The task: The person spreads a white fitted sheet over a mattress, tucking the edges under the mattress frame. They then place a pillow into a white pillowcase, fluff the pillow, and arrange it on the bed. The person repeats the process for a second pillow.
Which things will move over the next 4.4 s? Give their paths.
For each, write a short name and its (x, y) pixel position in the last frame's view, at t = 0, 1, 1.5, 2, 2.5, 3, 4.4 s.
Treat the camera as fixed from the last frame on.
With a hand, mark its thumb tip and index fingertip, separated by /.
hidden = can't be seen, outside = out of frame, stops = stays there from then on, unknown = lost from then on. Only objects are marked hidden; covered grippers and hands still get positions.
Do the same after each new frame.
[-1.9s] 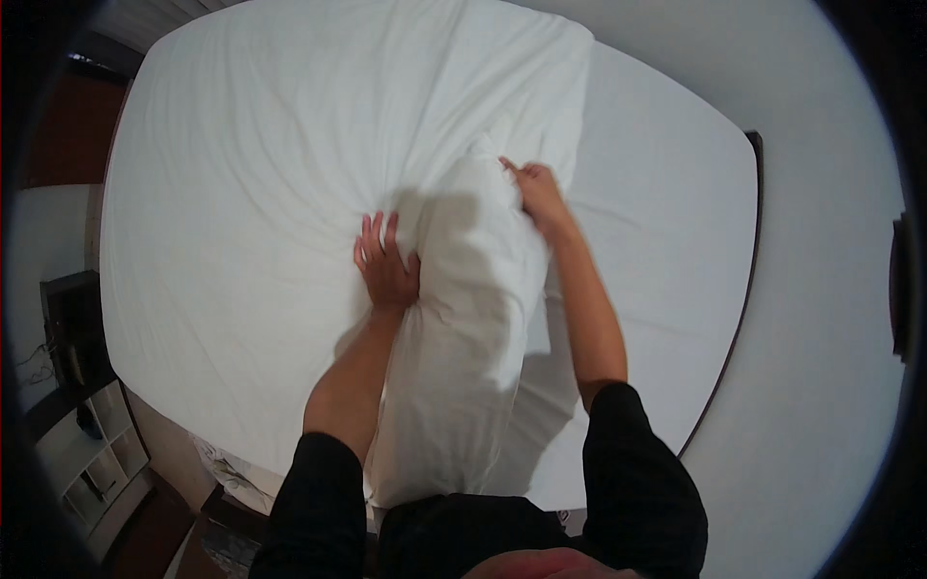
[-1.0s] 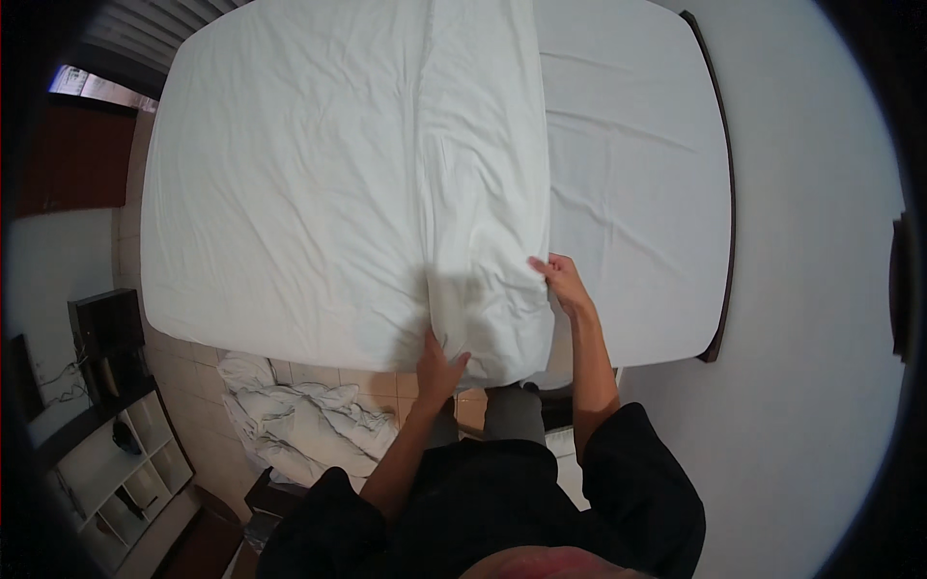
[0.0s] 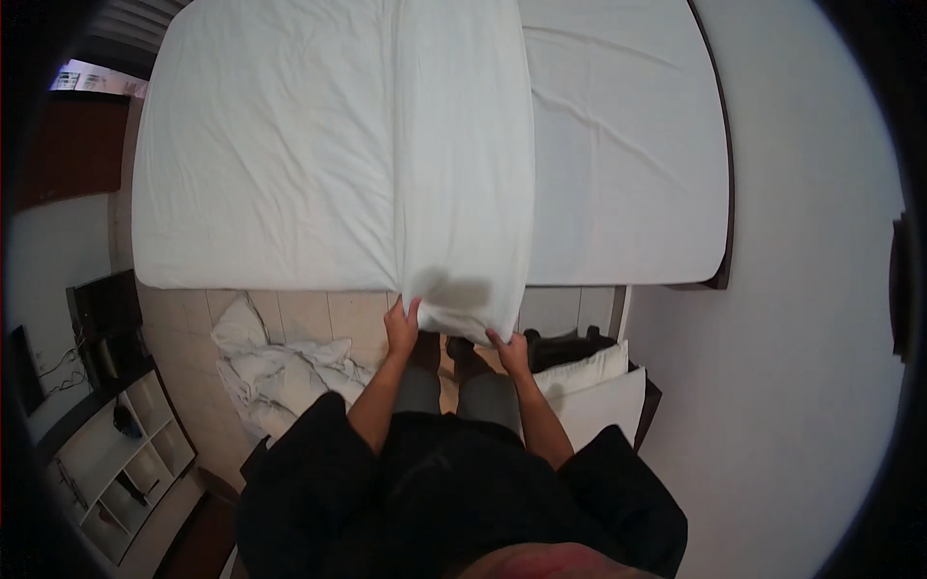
white duvet: (333, 130) (363, 154) (357, 170) (340, 157) (344, 183) (345, 210) (345, 203)
left hand: (420, 298)/(413, 294) (430, 291)/(425, 279) (438, 274)/(429, 261) (437, 254)/(430, 243) (422, 277)/(411, 267) (423, 279)/(428, 268) (384, 255)/(408, 239)
right hand: (487, 333)/(491, 337) (483, 268)/(489, 260) (495, 263)/(500, 256) (481, 254)/(487, 245) (499, 269)/(510, 265) (499, 252)/(494, 244) (481, 268)/(475, 256)

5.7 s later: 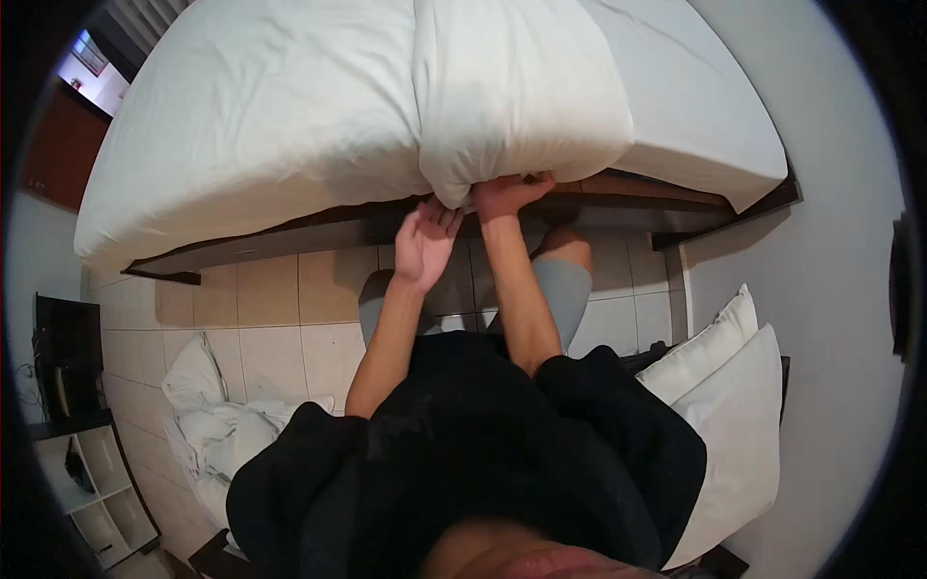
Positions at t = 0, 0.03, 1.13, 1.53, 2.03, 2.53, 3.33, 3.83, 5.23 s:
white duvet: (333, 80) (329, 80) (339, 88) (328, 94) (332, 94) (323, 103) (286, 112) (262, 101) (295, 89)
left hand: (421, 210)/(444, 198) (421, 208)/(442, 197) (389, 172)/(415, 147) (385, 171)/(414, 144) (385, 169)/(411, 142) (315, 214)/(331, 192) (286, 239)/(294, 223) (196, 230)/(220, 201) (216, 248)/(231, 224)

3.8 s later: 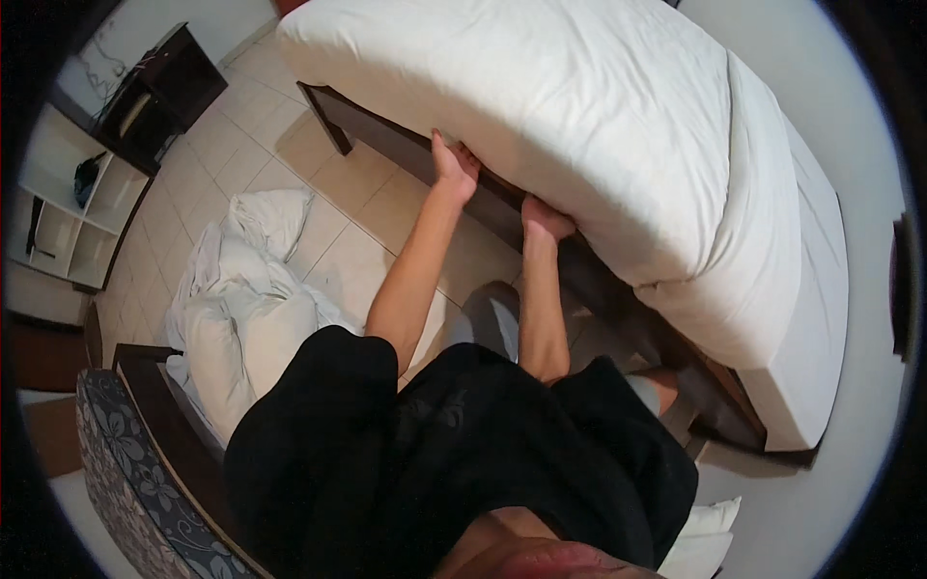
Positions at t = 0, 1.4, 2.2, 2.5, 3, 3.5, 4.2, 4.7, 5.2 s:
white duvet: (579, 101) (585, 134) (594, 108) (585, 90) (578, 85) (586, 70) (581, 77) (590, 87) (574, 101)
left hand: (435, 129)/(470, 128) (433, 157)/(456, 152) (642, 282)/(652, 281) (642, 282)/(649, 282) (514, 193)/(520, 191) (516, 160)/(517, 167) (544, 182)/(547, 186) (544, 194)/(548, 202) (716, 195)/(728, 173)
right hand: (581, 200)/(571, 172) (584, 218)/(573, 193) (703, 339)/(706, 324) (725, 341)/(723, 315) (732, 343)/(721, 329) (716, 349)/(714, 342) (706, 339)/(704, 336) (709, 353)/(707, 349) (758, 234)/(768, 221)

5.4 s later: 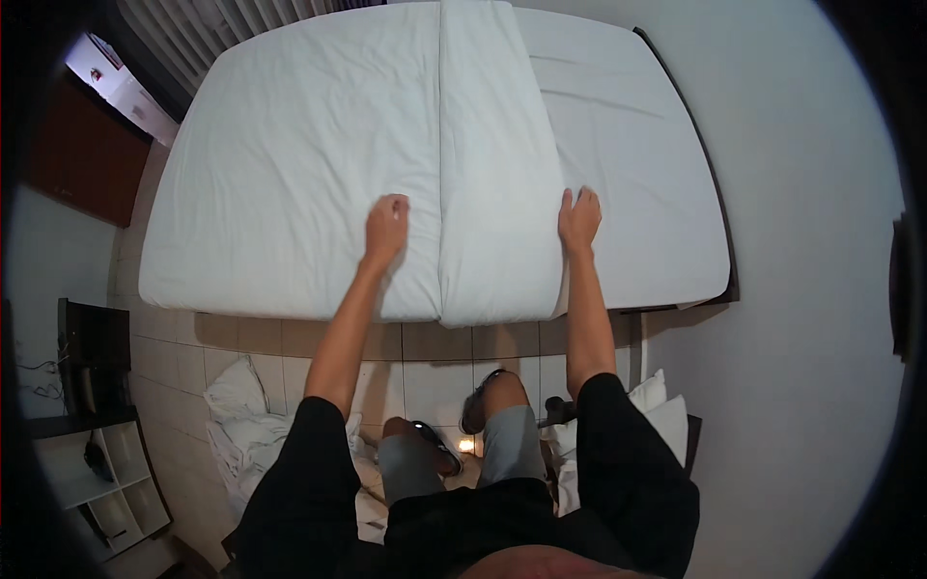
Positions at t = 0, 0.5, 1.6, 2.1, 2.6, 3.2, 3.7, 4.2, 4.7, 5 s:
left hand: (413, 200)/(406, 191) (457, 179)/(439, 166) (175, 301)/(165, 299) (164, 282)/(167, 285) (183, 146)/(183, 158) (204, 108)/(202, 113) (284, 48)/(289, 39) (279, 47)/(288, 38) (272, 37)/(283, 35) (411, 6)/(419, 8)
right hand: (564, 192)/(579, 186) (515, 166)/(531, 159) (192, 275)/(191, 251) (175, 219)/(189, 197) (247, 130)/(264, 125) (219, 85)/(232, 71) (220, 89)/(232, 76) (258, 84)/(271, 79) (411, 14)/(429, 19) outside

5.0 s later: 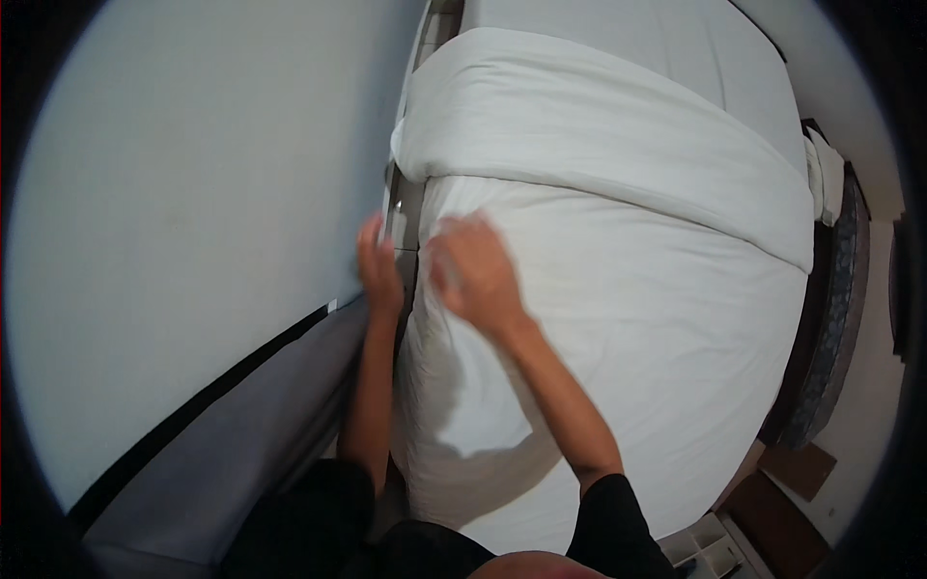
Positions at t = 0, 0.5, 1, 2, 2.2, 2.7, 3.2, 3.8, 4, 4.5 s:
white duvet: (608, 297) (622, 288) (631, 294) (631, 282) (662, 276) (664, 277) (664, 282) (652, 274) (645, 275) (647, 285)
left hand: (389, 244)/(384, 225) (432, 132)/(426, 134) (428, 142)/(426, 150) (429, 131)/(448, 140) (430, 135)/(452, 140) (422, 149)/(442, 154) (439, 158)/(454, 173) (435, 161)/(452, 171) (433, 160)/(452, 165) (424, 179)/(423, 201)
right hand: (438, 262)/(437, 242) (509, 170)/(516, 151) (509, 176)/(517, 155) (430, 126)/(429, 118) (430, 127)/(433, 120) (433, 133)/(439, 123) (425, 146)/(428, 140) (429, 132)/(430, 123) (439, 130)/(439, 119) (428, 132)/(429, 126)

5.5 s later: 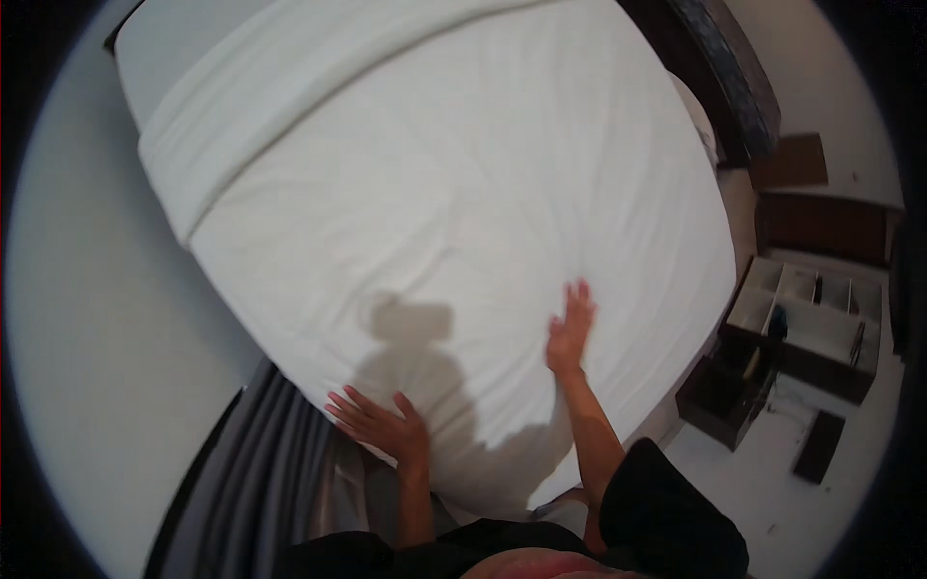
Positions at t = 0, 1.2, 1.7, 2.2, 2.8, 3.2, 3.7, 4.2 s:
left hand: (392, 396)/(346, 389) (465, 516)/(450, 510) (514, 494)/(497, 503) (726, 256)/(718, 242) (730, 167)/(726, 167) (673, 139)/(672, 145) outside/(635, 3) outside
right hand: (554, 315)/(570, 285) (660, 351)/(646, 340) (635, 394)/(634, 391) (719, 346)/(719, 348) (735, 172)/(735, 172) (704, 133)/(704, 137) outside outside

